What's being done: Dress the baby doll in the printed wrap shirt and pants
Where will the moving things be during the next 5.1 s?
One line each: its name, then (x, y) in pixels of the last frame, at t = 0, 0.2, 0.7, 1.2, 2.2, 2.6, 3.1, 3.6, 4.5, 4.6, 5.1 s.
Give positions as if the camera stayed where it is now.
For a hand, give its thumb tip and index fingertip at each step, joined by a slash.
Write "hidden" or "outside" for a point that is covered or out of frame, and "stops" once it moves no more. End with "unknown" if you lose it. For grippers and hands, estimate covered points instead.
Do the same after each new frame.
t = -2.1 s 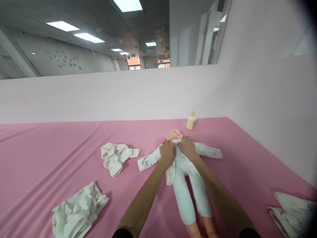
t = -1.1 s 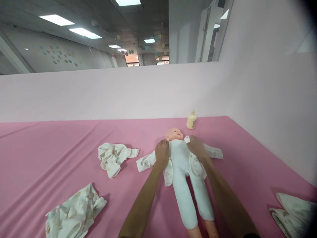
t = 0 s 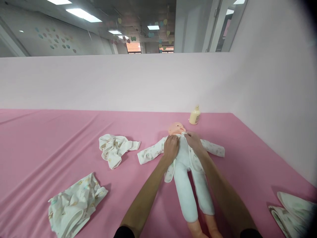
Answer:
left hand: (177, 138)/(179, 142) (177, 138)/(179, 141) (177, 138)/(179, 141) (178, 138)/(179, 141) (177, 139)/(177, 143) (176, 137)/(174, 143) (176, 136)/(177, 141) (174, 138)/(177, 138) (171, 137)/(172, 138) (171, 138)/(172, 136) (176, 143)/(177, 146)
right hand: (185, 134)/(186, 139) (183, 135)/(181, 138) (181, 136)/(177, 136) (182, 135)/(181, 138) (178, 138)/(174, 141) (178, 137)/(175, 137) (180, 140)/(178, 142) (181, 143)/(179, 143) (194, 142)/(195, 144) stops

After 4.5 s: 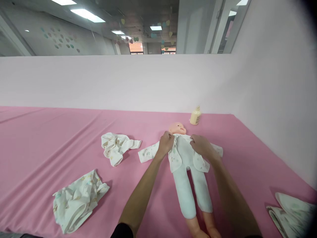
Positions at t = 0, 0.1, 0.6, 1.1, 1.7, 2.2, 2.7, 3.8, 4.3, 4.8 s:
left hand: (171, 137)/(172, 137) (171, 137)/(173, 136) (176, 143)/(177, 146) (174, 141)/(176, 142) (176, 138)/(178, 141) (183, 139)/(184, 141) (181, 140)/(182, 143) (183, 138)/(182, 143) (182, 137)/(181, 142) (181, 138)/(179, 142)
right hand: (194, 142)/(195, 144) (194, 142)/(195, 143) (194, 141)/(193, 143) (192, 141)/(193, 144) (193, 140)/(194, 143) (188, 139)/(191, 143) (186, 142)/(187, 148) (185, 143)/(178, 142) (184, 144)/(180, 138) (185, 144)/(181, 139)

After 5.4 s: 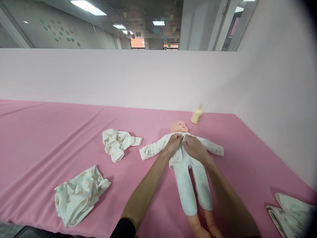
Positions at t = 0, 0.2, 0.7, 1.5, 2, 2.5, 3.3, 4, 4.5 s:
printed wrap shirt: (182, 147) (182, 147) (184, 146) (183, 143) (186, 143) stops
left hand: (184, 138)/(181, 141) (184, 137)/(183, 141) (185, 138)/(184, 138) (171, 142)/(172, 144) (183, 149)/(181, 152) (187, 149)/(187, 155) stops
right hand: (187, 142)/(185, 144) (186, 141)/(186, 143) (189, 139)/(186, 137) (199, 145)/(197, 147) (203, 153)/(201, 157) (198, 151)/(192, 149) (194, 152)/(188, 152) (192, 155)/(186, 147) (193, 156)/(187, 145)

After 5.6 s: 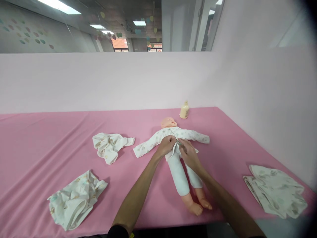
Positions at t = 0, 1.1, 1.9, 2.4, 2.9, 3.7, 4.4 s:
printed wrap shirt: (175, 136) (176, 138) (176, 142) (175, 143) (177, 142) (176, 141) (175, 139)
left hand: (176, 140)/(175, 144) (175, 150)/(175, 146) (163, 166)/(167, 158) (165, 167)/(164, 160) (169, 141)/(170, 140) (162, 162)/(163, 162) (164, 163)/(165, 163)
right hand: (181, 146)/(176, 139) (188, 156)/(183, 147) (200, 158)/(200, 163) (200, 162)/(197, 151) (187, 141)/(185, 142) (193, 159)/(190, 156) (192, 145)/(194, 149)

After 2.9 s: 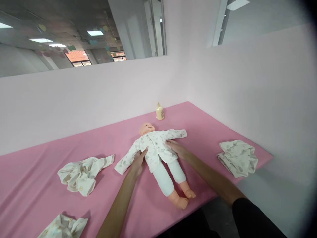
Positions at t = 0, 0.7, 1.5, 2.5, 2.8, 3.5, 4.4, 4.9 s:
printed wrap shirt: (156, 145) (154, 145) (153, 143) (152, 140) (153, 140) (152, 138) (150, 141) (150, 141)
printed baby pants: (238, 157) (238, 157) (238, 157) (238, 157) (238, 157) (238, 157) (239, 152) (193, 149)
left hand: (148, 147)/(149, 145) (144, 171)/(146, 170) (147, 171)/(148, 170) (140, 147)/(141, 147) (144, 159)/(144, 165) (140, 148)/(140, 152) (138, 161)/(136, 164) (205, 168)/(190, 139)
right hand: (164, 142)/(163, 143) (174, 156)/(171, 154) (172, 143)/(174, 146) (164, 139)/(163, 138) (173, 149)/(174, 147) (171, 141)/(172, 143) (233, 164)/(227, 158) (196, 142)/(190, 139)

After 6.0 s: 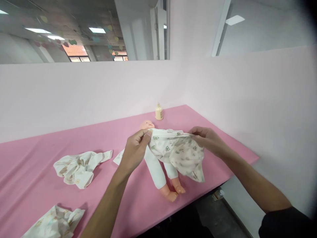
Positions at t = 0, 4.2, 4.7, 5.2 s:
printed baby pants: (179, 151) (182, 171) (175, 168) (165, 172)
left hand: (153, 132)/(154, 140) (171, 175)/(172, 167) (161, 158)/(166, 155) (144, 160)/(145, 166)

